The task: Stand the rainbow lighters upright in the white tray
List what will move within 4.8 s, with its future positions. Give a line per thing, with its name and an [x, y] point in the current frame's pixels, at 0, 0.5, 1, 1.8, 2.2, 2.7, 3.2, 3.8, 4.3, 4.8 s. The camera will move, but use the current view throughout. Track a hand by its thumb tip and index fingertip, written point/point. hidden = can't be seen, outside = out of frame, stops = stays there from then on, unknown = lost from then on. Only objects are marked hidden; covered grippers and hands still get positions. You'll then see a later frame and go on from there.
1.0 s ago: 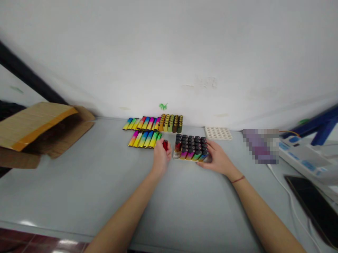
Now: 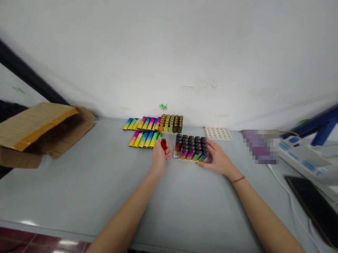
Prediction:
red rainbow lighter: [164, 145] [168, 138] [176, 149] stops
magenta rainbow lighter: [134, 138] [134, 138] [134, 138] [134, 138] [134, 138] [133, 138] [139, 130] [157, 142] [166, 146] [160, 145]
left hand: [162, 134]/[167, 146] [170, 136]/[169, 134] [176, 148]/[176, 143] [177, 152]/[177, 147] [142, 132]/[144, 132] [133, 138]/[131, 138] [143, 132]/[139, 130] [149, 127]/[158, 144] [161, 135]/[166, 148] [154, 133]/[162, 147]

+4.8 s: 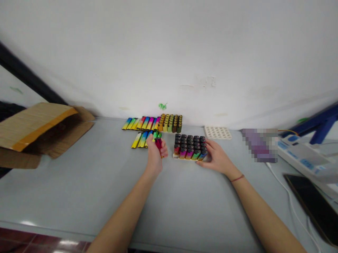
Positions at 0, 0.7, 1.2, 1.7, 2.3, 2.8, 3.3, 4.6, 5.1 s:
magenta rainbow lighter: [159, 144] [157, 143] [158, 144] [162, 137] [173, 150] [174, 151] [177, 153] [182, 140] [184, 134]
white tray full of rainbow lighters: [190, 149] [190, 149] [190, 149] [190, 149] [190, 149] [190, 149] [190, 149] [195, 138] [196, 131]
left hand: [153, 133]/[161, 147] [154, 135]/[160, 145] [156, 136]/[160, 144] [167, 136]/[164, 133] [173, 153]/[174, 150] [176, 154]/[173, 149] [175, 151]/[173, 151] [181, 149]/[182, 147] [183, 147]/[184, 140]
right hand: [197, 162]/[199, 144] [196, 162]/[198, 144] [196, 162]/[199, 144] [197, 162]/[198, 144] [197, 162]/[198, 144] [197, 162]/[198, 144] [196, 162]/[198, 144] [201, 151]/[203, 145] [202, 142]/[205, 144]

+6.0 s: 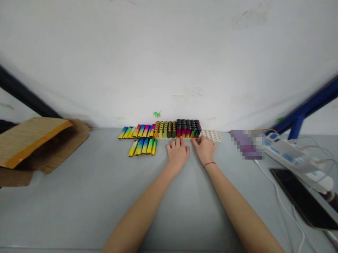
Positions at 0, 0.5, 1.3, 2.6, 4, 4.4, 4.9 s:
white slotted tray: [211, 136] [214, 139] [184, 163] [182, 160] stops
silver and yellow lighter: [133, 148] [133, 148] [133, 148] [122, 141] [159, 151] [158, 150] [175, 149]
left hand: [188, 147]/[182, 138] [185, 161]/[184, 151] [179, 173]/[178, 151] [127, 142]/[125, 140] [158, 141]/[161, 151] [156, 140]/[160, 150] [178, 147]/[177, 145]
right hand: [194, 139]/[198, 142] [206, 150]/[209, 144] [192, 176]/[190, 154] [192, 171]/[191, 153] stops

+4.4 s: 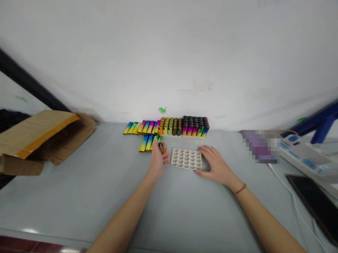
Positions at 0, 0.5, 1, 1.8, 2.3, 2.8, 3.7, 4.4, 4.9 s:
silver and yellow lighter: [162, 148] [180, 148] [198, 148] stops
blue rainbow lighter: [127, 128] [127, 128] [127, 128] [127, 128] [127, 128] [129, 126] [136, 124] [158, 130] [169, 143]
left hand: [160, 137]/[164, 147] [183, 146]/[182, 143] [198, 147]/[199, 145] [201, 149]/[202, 146] [175, 139]/[177, 136] [133, 127]/[127, 131] [138, 125]/[137, 127] [163, 127]/[162, 129] [169, 135]/[171, 139]

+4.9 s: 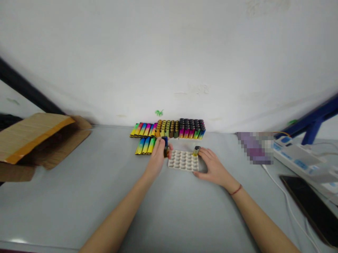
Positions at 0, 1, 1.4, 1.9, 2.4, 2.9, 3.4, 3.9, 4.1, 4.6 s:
blue rainbow lighter: [165, 145] [159, 151] [159, 151] [189, 151] [195, 153] stops
blue rainbow lighter: [140, 146] [140, 146] [140, 146] [140, 146] [140, 146] [140, 146] [139, 146] [139, 146] [135, 139] [151, 141]
left hand: [165, 137]/[167, 141] [157, 139]/[162, 153] [157, 140]/[161, 152] [191, 151]/[190, 149] [195, 155]/[196, 150] [195, 157]/[198, 148] [145, 138]/[145, 137] [140, 143]/[139, 144] [138, 139]/[136, 139] [148, 128]/[154, 140]

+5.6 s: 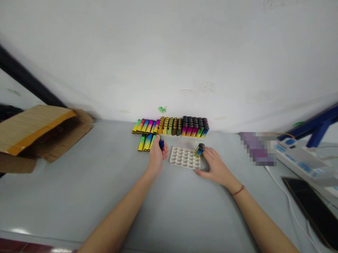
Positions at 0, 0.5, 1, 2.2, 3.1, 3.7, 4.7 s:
blue rainbow lighter: [162, 144] [163, 145] hidden [198, 156] [200, 153] stops
green rainbow lighter: [142, 143] [142, 143] [142, 143] [142, 143] [143, 142] [147, 131] [163, 147]

